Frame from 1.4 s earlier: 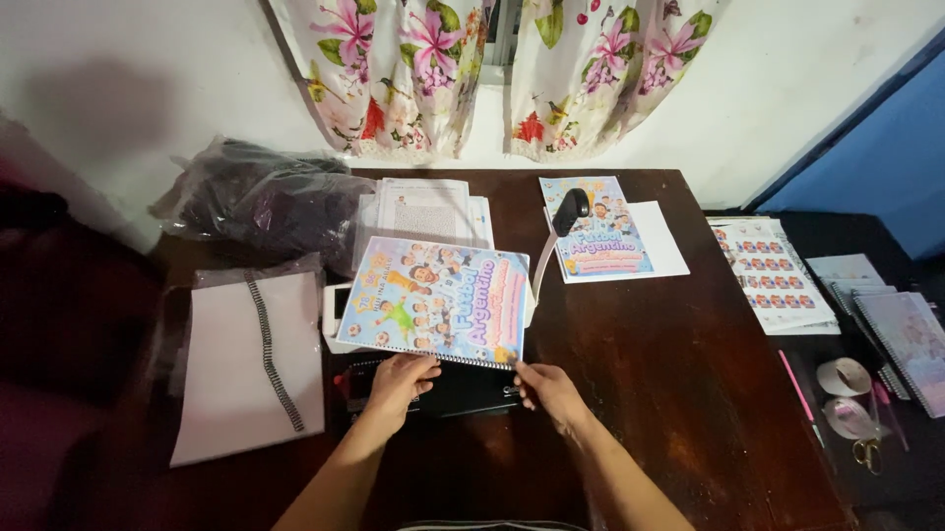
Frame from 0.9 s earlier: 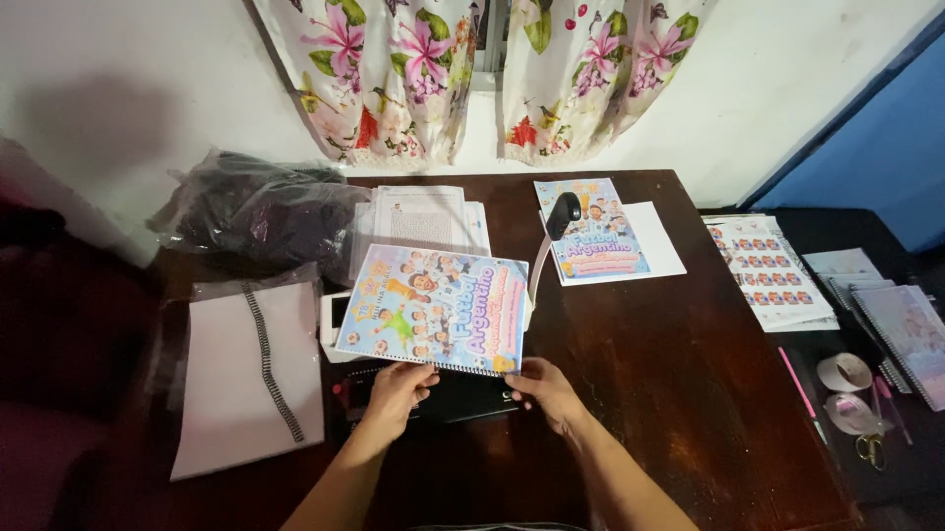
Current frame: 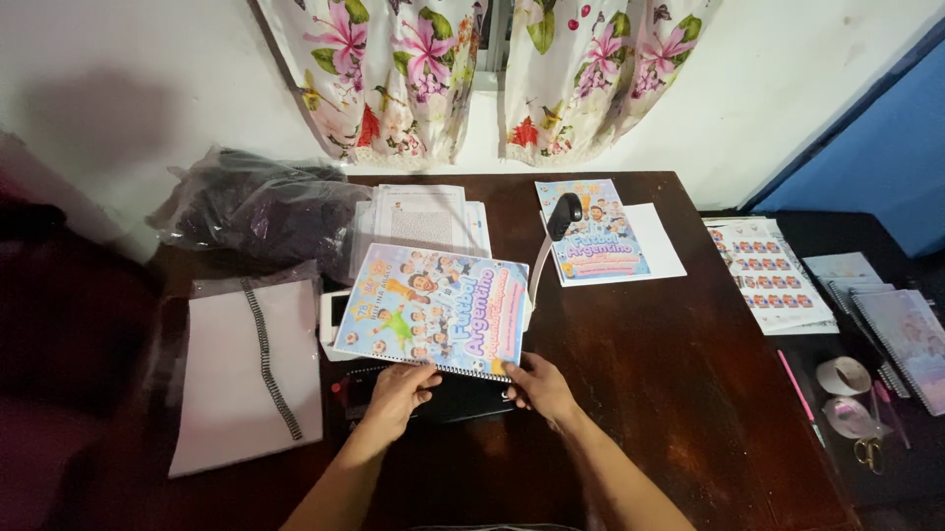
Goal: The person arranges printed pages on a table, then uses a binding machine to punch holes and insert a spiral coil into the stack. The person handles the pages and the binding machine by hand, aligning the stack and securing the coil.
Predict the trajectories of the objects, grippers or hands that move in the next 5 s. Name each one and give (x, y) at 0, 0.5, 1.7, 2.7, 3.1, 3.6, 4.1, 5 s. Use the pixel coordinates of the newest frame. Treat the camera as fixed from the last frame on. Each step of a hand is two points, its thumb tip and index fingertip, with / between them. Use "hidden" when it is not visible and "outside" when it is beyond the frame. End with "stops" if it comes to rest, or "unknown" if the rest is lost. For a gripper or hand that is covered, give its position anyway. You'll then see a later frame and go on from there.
spiral-bound Futbol Argentino book: (434, 311) (437, 305) (436, 302) (443, 294) (447, 297) (443, 295) stops
left hand: (428, 364)/(428, 365) (424, 363)/(424, 359) (425, 348)/(426, 357) (425, 336)/(422, 340) (428, 336)/(425, 349) (422, 337)/(425, 354) (417, 337)/(420, 350) (424, 338)/(423, 340)
right hand: (503, 367)/(504, 364) (517, 382)/(518, 386) (526, 388)/(535, 374) (530, 376)/(546, 362) (545, 354)/(546, 348) (537, 358)/(542, 371) (537, 361)/(540, 366) (531, 352)/(541, 351)

